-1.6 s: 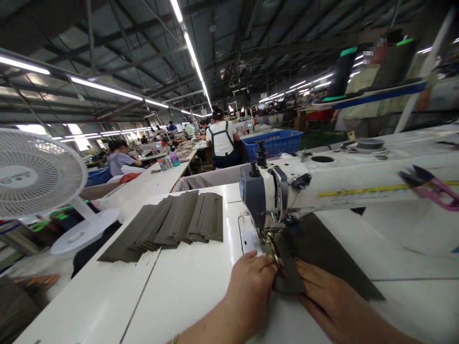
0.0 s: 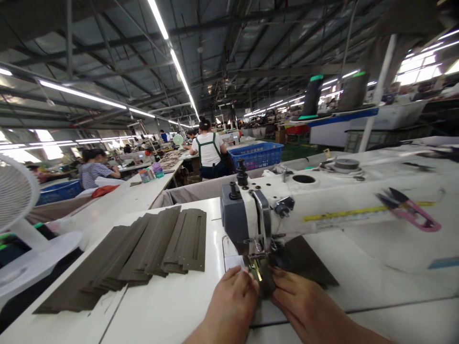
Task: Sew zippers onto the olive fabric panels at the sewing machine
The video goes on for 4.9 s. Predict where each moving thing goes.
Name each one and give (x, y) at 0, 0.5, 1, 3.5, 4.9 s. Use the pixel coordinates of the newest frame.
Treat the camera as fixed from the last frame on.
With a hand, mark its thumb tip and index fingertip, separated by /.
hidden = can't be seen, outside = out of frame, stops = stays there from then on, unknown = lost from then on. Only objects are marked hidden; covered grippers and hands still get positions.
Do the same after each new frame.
olive fabric panel with zipper: (294, 266) (289, 260) (288, 261) (317, 318) (322, 311)
left hand: (258, 282)/(259, 291) (255, 279)/(256, 281) (253, 278)/(253, 281) (257, 291)/(261, 283) (259, 277)/(260, 278)
right hand: (278, 294)/(270, 308) (275, 278)/(262, 282) (271, 272)/(261, 274) unknown

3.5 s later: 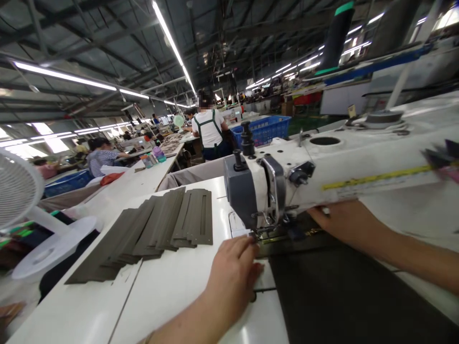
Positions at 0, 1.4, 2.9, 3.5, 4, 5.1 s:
olive fabric panel with zipper: (326, 282) (330, 275) (321, 250) (307, 270) (317, 320) (342, 309)
left hand: (264, 260)/(267, 253) (266, 248)/(267, 249) (259, 243)/(259, 248) (253, 267)/(267, 265) (273, 288)/(282, 277) (266, 294)/(271, 307)

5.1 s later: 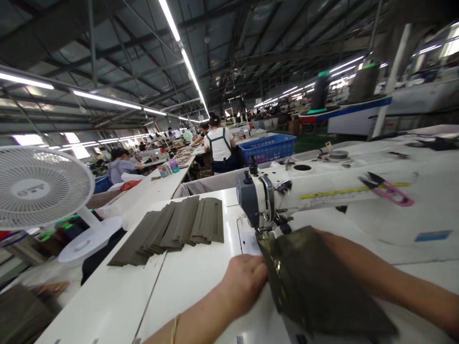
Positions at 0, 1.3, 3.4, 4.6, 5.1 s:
olive fabric panel with zipper: (319, 285) (301, 266) (302, 259) (295, 244) (293, 243)
left hand: (265, 272)/(268, 282) (263, 257)/(273, 253) (274, 259)/(274, 261) (270, 251)/(269, 251) (268, 253)/(267, 252)
right hand: (311, 256)/(296, 242) (284, 252)/(269, 240) unknown

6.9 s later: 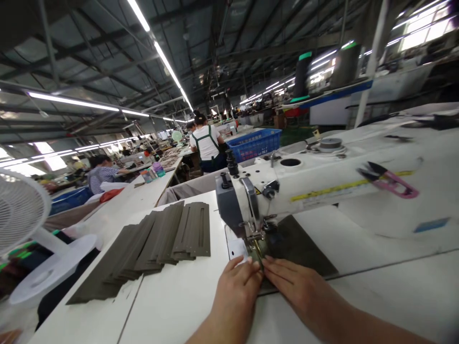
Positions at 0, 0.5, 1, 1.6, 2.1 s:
olive fabric panel with zipper: (290, 253) (287, 243) (280, 236) (287, 239) (285, 240)
left hand: (260, 279)/(268, 276) (258, 265)/(264, 264) (255, 261)/(252, 257) (254, 260)/(255, 264) (252, 265)/(259, 268)
right hand: (283, 276)/(262, 273) (276, 262)/(257, 261) unknown

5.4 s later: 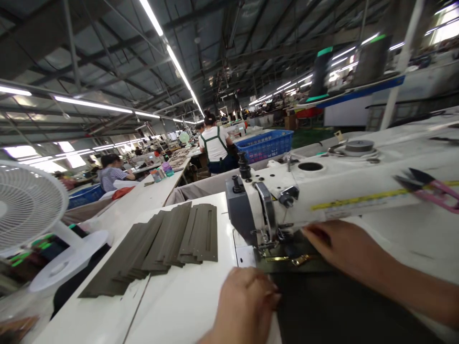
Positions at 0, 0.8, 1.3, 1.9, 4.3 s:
olive fabric panel with zipper: (326, 291) (333, 310) (324, 300) (324, 289) hidden
left hand: (280, 297)/(287, 294) (263, 270)/(271, 270) (265, 268)/(271, 267) (259, 259)/(266, 261) outside

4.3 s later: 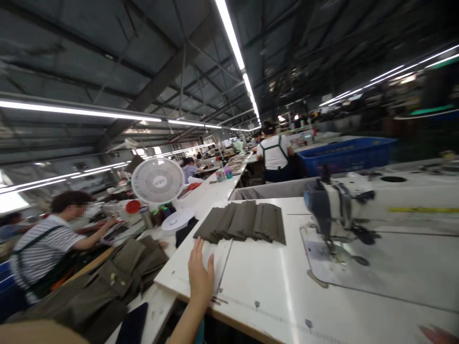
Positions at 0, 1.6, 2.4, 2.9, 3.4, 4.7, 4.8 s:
olive fabric panel with zipper: hidden hidden outside outside outside (449, 328) (454, 330)

